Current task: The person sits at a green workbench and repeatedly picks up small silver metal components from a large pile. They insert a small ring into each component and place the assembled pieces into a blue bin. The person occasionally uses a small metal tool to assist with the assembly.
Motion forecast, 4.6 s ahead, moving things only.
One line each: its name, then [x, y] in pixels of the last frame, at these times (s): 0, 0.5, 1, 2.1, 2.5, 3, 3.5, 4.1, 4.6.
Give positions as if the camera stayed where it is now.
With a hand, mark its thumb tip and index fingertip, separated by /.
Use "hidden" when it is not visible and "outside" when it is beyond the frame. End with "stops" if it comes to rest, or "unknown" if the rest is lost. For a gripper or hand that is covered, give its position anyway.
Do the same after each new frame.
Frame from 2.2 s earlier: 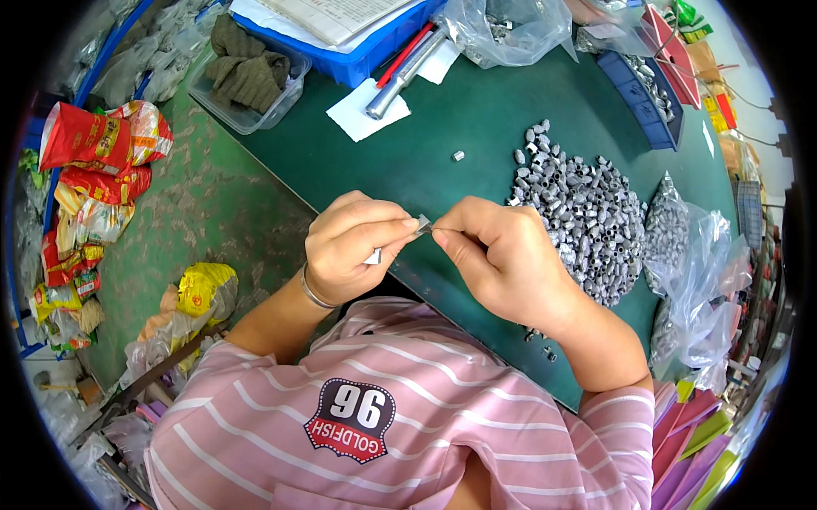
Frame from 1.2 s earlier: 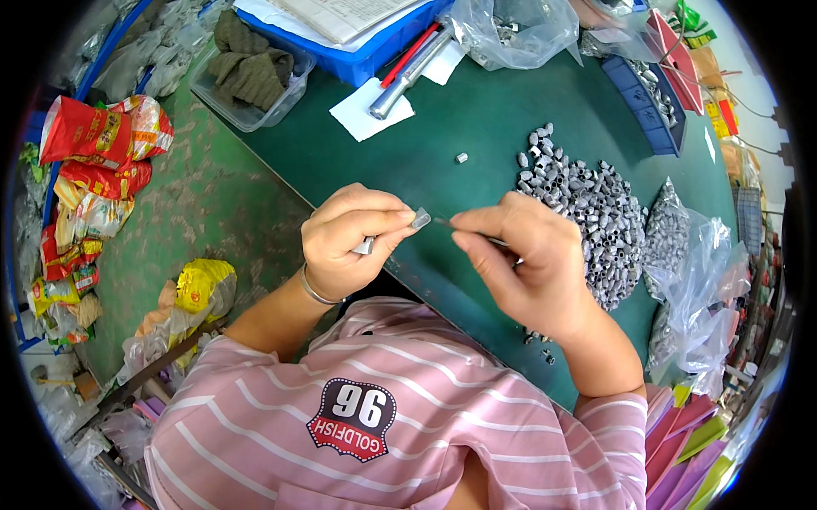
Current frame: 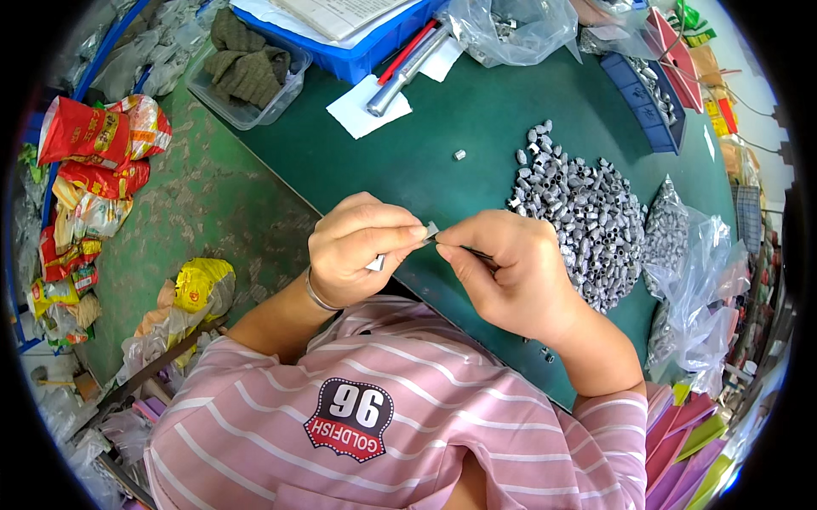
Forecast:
handful of small silver metal parts: [403, 246] [406, 242] hidden [409, 245] [399, 234] [349, 186] [360, 196] [490, 2] hidden
right hand: [457, 249]/[456, 247] [460, 248]/[461, 246] [463, 245]/[464, 245] [462, 250]/[461, 249] [459, 245]/[458, 245] [424, 123]/[412, 111] [502, 219]/[494, 202] [599, 370]/[602, 363] [570, 318]/[583, 311]

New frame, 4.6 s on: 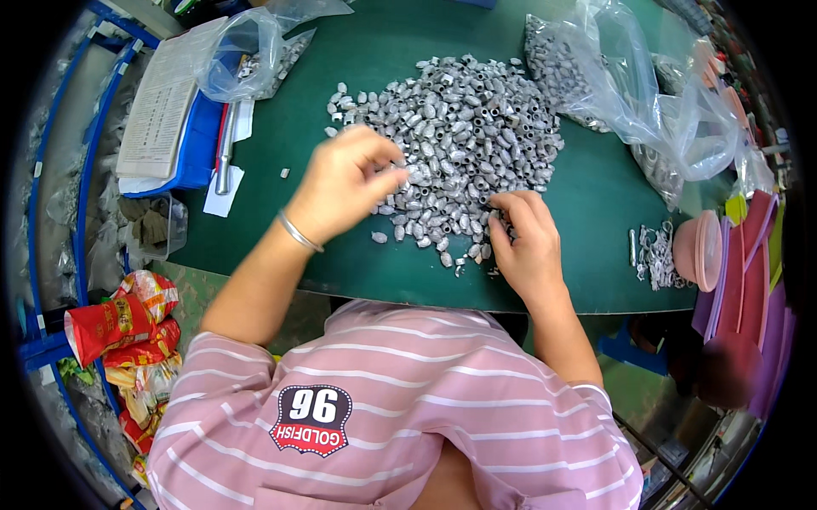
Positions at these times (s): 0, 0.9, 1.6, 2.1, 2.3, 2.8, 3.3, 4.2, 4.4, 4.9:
silver oval metal bead: hidden hidden hidden hidden hidden [493, 228] [483, 247] hidden hidden hidden
silver oval metal bead: hidden hidden hidden hidden hidden hidden hidden [502, 233] [518, 227] [509, 242]
silver oval metal bead: hidden hidden hidden hidden hidden hidden hidden hidden [484, 231] [470, 221]
left hand: [396, 171]/[392, 155] [462, 241]/[466, 210] [458, 224]/[471, 232] [449, 221]/[457, 232] [446, 218]/[452, 227] [445, 219]/[450, 228] [472, 260]/[474, 241] [464, 240]/[477, 227] [478, 238]/[483, 223] [450, 211]/[468, 212]
right hand: [495, 222]/[500, 206] [486, 227]/[474, 214] [478, 264]/[477, 266] [505, 211]/[512, 200] [507, 216]/[515, 197] [494, 236]/[496, 218] [496, 249]/[483, 238] [504, 241]/[508, 226] [511, 238]/[515, 220] [511, 240]/[506, 225]

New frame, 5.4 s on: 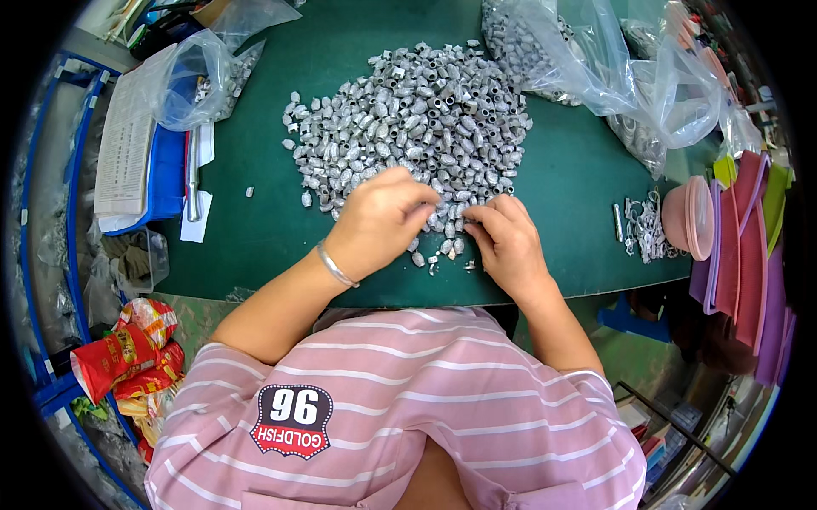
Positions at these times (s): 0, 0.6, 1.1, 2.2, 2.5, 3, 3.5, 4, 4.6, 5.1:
silver oval metal bead: hidden hidden hidden hidden [463, 225] [470, 222] [489, 239] hidden hidden hidden
left hand: [428, 208]/[435, 201] [435, 217]/[439, 213] [438, 218]/[451, 214] [425, 224]/[438, 217] [428, 227]/[436, 221] [417, 212]/[429, 218] [414, 210]/[427, 221] [398, 185]/[404, 168] [427, 213]/[426, 194] [410, 197]/[426, 193]
right hand: [473, 227]/[473, 215] [474, 231]/[473, 217] [479, 220]/[468, 212] [471, 218]/[463, 205] [469, 230]/[469, 214] [485, 214]/[465, 207] [501, 213]/[488, 215] [471, 201]/[472, 193] [458, 211]/[459, 193] [470, 186]/[456, 181]

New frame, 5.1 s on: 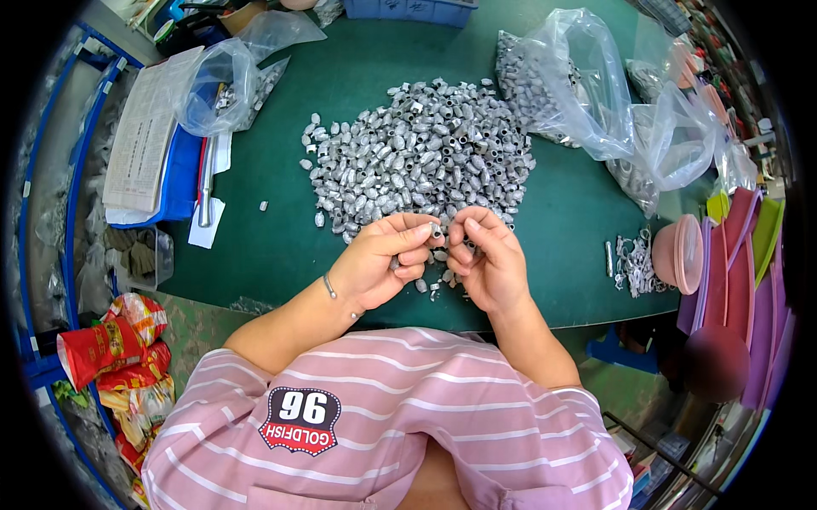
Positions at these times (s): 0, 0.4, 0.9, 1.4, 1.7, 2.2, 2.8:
silver oval metal bead: hidden hidden hidden [447, 253] [446, 251] [467, 247] hidden
left hand: [420, 228]/[435, 225] [401, 218]/[405, 212] [429, 230]/[424, 229] [441, 259]/[443, 244] [440, 265]/[438, 249] [432, 248]/[438, 241] [369, 212]/[380, 221]
right hand: [475, 221]/[463, 216] [459, 239]/[456, 228] [452, 244]/[452, 232] [453, 260]/[452, 248] [452, 257]/[451, 243] [481, 243]/[469, 230] [463, 250]/[457, 245]

